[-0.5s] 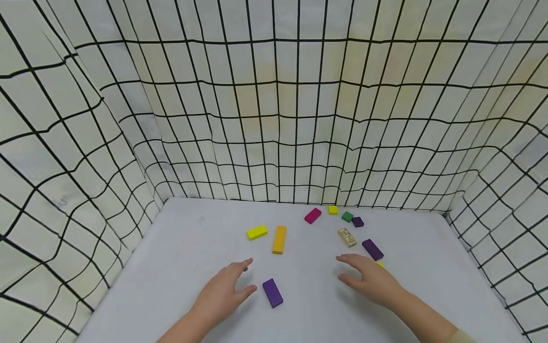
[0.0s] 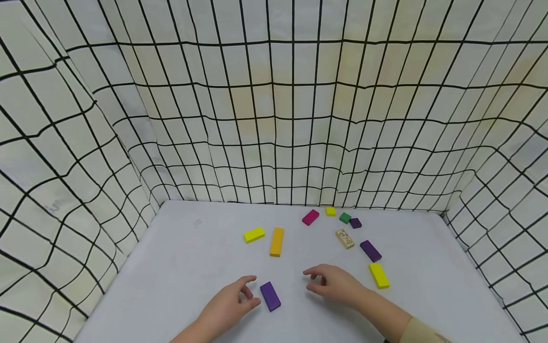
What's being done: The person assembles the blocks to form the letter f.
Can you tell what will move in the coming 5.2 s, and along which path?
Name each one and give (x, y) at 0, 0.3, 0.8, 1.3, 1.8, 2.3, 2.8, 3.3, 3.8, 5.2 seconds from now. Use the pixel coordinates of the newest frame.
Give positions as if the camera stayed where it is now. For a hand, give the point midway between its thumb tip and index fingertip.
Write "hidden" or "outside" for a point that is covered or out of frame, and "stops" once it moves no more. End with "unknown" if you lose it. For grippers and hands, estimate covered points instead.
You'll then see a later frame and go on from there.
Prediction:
purple rectangular block: (270, 296) (270, 296) (270, 296) (272, 295) (279, 295) (288, 296) (298, 293) (307, 292) stops
left hand: (249, 288) (255, 291) (260, 294) (262, 294) (265, 293) (276, 295) (286, 292) (294, 292) (297, 292) (298, 295)
right hand: (293, 281) (279, 283) (265, 285) (264, 287) (269, 287) (278, 288) (289, 285) (297, 283) stops

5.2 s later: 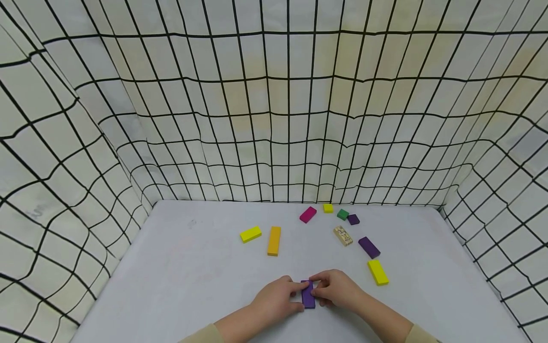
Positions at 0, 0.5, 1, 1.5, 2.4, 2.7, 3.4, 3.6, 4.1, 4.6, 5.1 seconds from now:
yellow rectangular block: (378, 272) (378, 272) (378, 272) (378, 272) (378, 272) (378, 272) (378, 273) (377, 274) (376, 275) (376, 278) (360, 269)
right hand: (298, 286) (299, 287) (299, 287) (309, 281) (366, 263) (365, 266) (364, 268) (364, 269) (361, 271) (362, 270) (345, 261)

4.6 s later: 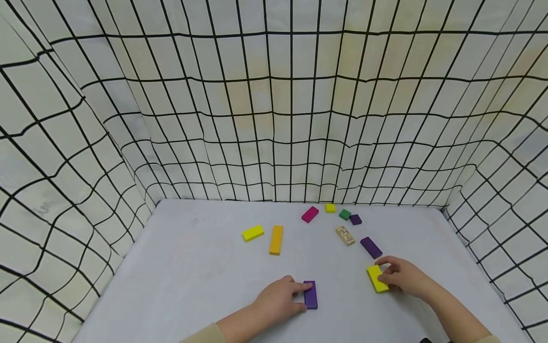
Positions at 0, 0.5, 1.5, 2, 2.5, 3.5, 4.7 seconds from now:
purple rectangular block: (311, 294) (311, 294) (311, 294) (311, 294) (312, 297) (313, 301) (314, 308)
yellow rectangular block: (378, 278) (362, 269) (309, 265) (308, 269) (309, 272) (311, 276) (311, 280)
left hand: (300, 296) (299, 296) (300, 297) (300, 297) (301, 299) (303, 304) (303, 310)
right hand: (364, 270) (347, 261) (298, 258) (298, 262) (298, 266) (299, 269) (300, 274)

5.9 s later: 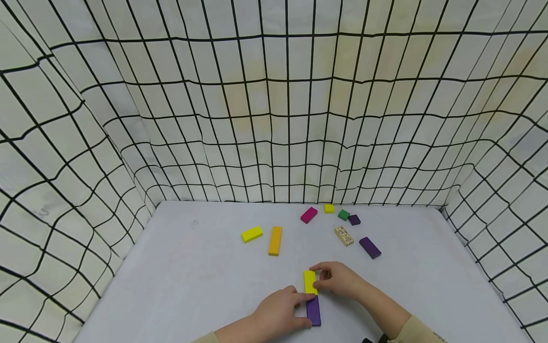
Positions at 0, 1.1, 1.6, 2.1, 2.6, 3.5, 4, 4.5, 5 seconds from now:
long orange block: (275, 241) (275, 241) (275, 241) (275, 241) (275, 241) (277, 237) (289, 237) (306, 238) (308, 249)
right hand: (300, 277) (298, 254) (283, 236) (268, 231) (266, 236) (267, 230) (278, 226) (296, 228) (298, 238)

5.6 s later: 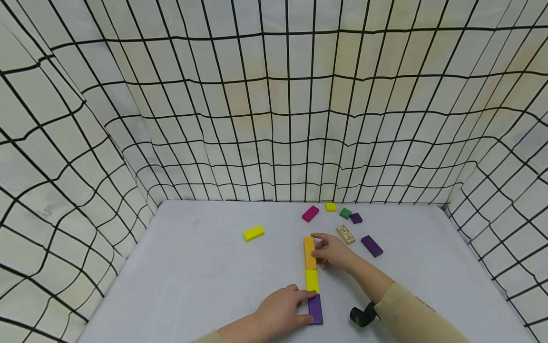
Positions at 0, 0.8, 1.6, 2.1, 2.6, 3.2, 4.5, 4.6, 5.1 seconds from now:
right hand: (299, 244) (299, 246) (300, 248) (300, 247) (300, 248) (300, 247) (342, 231) (347, 232) (358, 239)

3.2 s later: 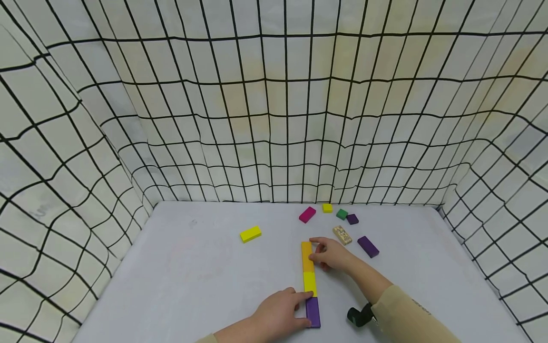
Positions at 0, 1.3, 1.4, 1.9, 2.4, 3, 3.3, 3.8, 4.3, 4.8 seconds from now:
dark purple rectangular block: (368, 247) (368, 247) (368, 247) (368, 247) (368, 246) (367, 237) (349, 238) (327, 245) (322, 246) (322, 247)
right hand: (297, 248) (339, 232) (344, 233) (354, 240) (356, 246) (354, 238) (337, 239) (316, 246) (310, 246) (310, 247)

